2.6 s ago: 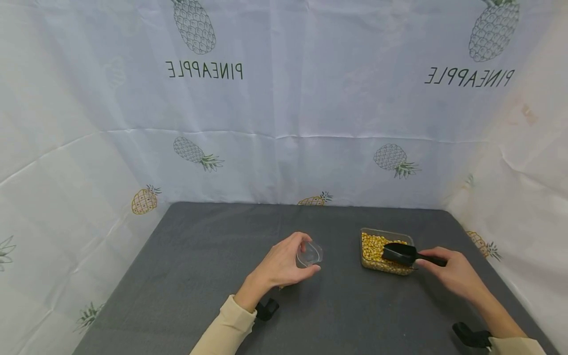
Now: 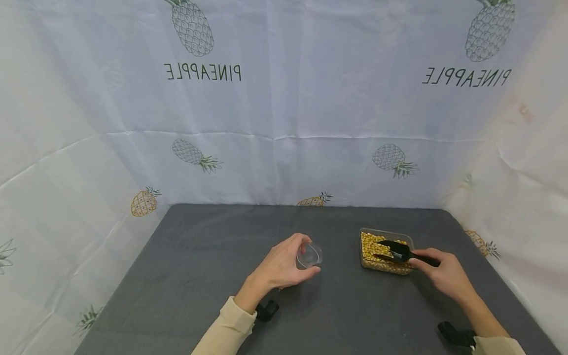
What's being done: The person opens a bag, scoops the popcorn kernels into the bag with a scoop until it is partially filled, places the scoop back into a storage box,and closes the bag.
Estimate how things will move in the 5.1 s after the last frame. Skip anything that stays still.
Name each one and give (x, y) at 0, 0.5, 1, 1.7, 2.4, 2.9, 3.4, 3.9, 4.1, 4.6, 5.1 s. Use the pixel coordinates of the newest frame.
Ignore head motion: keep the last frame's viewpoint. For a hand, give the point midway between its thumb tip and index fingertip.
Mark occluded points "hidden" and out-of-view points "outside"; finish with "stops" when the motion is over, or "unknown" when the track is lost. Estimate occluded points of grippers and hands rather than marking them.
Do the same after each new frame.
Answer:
black plastic scoop: (401, 252) (401, 252) (395, 249) (381, 244) (365, 241) (353, 246) (345, 252) (340, 256) (339, 256) (337, 257) (333, 257)
right hand: (413, 260) (414, 260) (407, 255) (395, 250) (379, 247) (367, 250) (358, 258) (353, 259) (352, 260) (347, 262) (343, 262)

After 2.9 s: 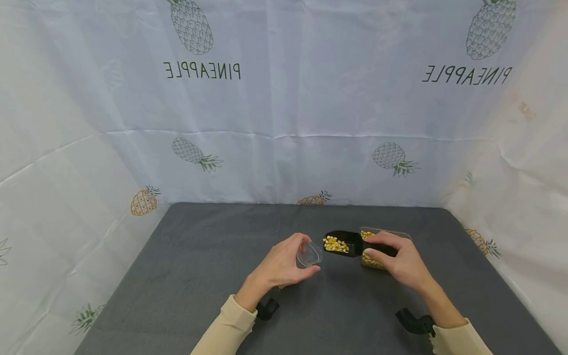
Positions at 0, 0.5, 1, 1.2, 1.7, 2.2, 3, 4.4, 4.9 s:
black plastic scoop: (352, 245) (345, 251) (340, 254) (339, 255) (337, 256) (333, 256) (329, 255) (342, 255) (358, 255)
right hand: (367, 248) (358, 257) (353, 258) (352, 259) (346, 261) (343, 261) (339, 260) (353, 260) (370, 258)

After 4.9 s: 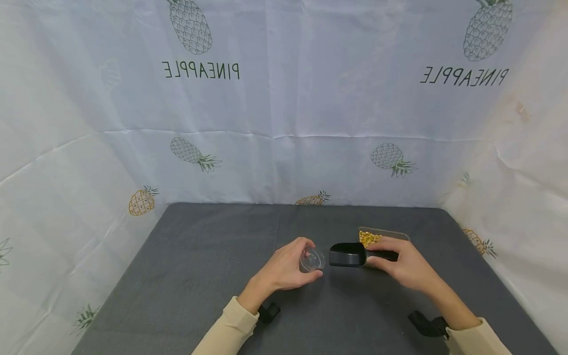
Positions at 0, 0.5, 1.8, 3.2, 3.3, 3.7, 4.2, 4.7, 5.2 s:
black plastic scoop: (356, 254) (374, 254) (406, 250) (403, 245) (402, 245) (396, 246) (388, 246) (391, 246) (398, 248)
right hand: (368, 258) (388, 257) (421, 255) (416, 251) (414, 252) (404, 251) (396, 251) (400, 251) (411, 253)

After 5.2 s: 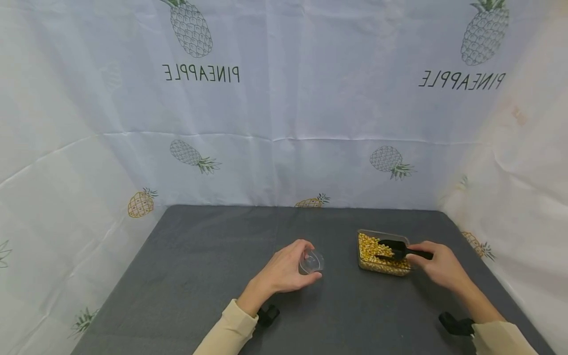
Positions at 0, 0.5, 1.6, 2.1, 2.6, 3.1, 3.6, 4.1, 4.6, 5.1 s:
black plastic scoop: (398, 250) (405, 253) (393, 251) (379, 252) (366, 254) (354, 254) (344, 254) (338, 256) (335, 257) (332, 258)
right hand: (410, 255) (419, 260) (406, 256) (394, 257) (380, 258) (369, 257) (358, 257) (349, 259) (346, 261) (342, 262)

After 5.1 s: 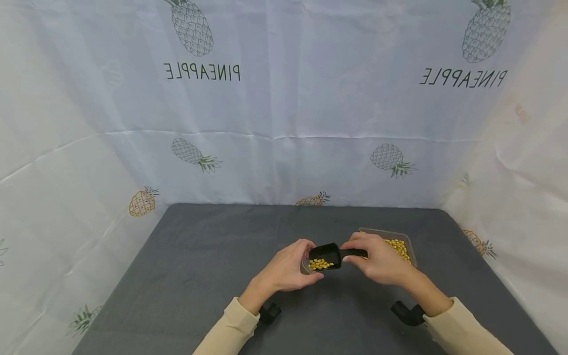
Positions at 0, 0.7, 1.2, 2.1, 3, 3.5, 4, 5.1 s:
black plastic scoop: (332, 255) (329, 257) (332, 257) (342, 257) (371, 254) (390, 251) (406, 251) (408, 255)
left hand: (320, 265) (320, 264) (320, 265) (320, 265) (315, 259) (312, 254) (315, 259) (315, 259)
right hand: (342, 260) (339, 263) (342, 264) (353, 262) (383, 258) (404, 255) (419, 257) (420, 260)

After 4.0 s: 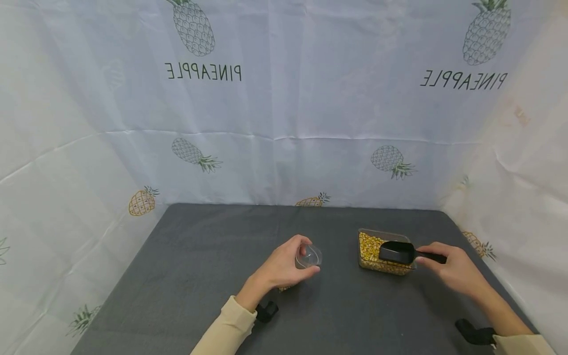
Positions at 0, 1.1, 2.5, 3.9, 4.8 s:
black plastic scoop: (406, 252) (407, 257) (392, 254) (402, 253) (404, 251)
right hand: (419, 258) (420, 261) (401, 260) (416, 259) (419, 260)

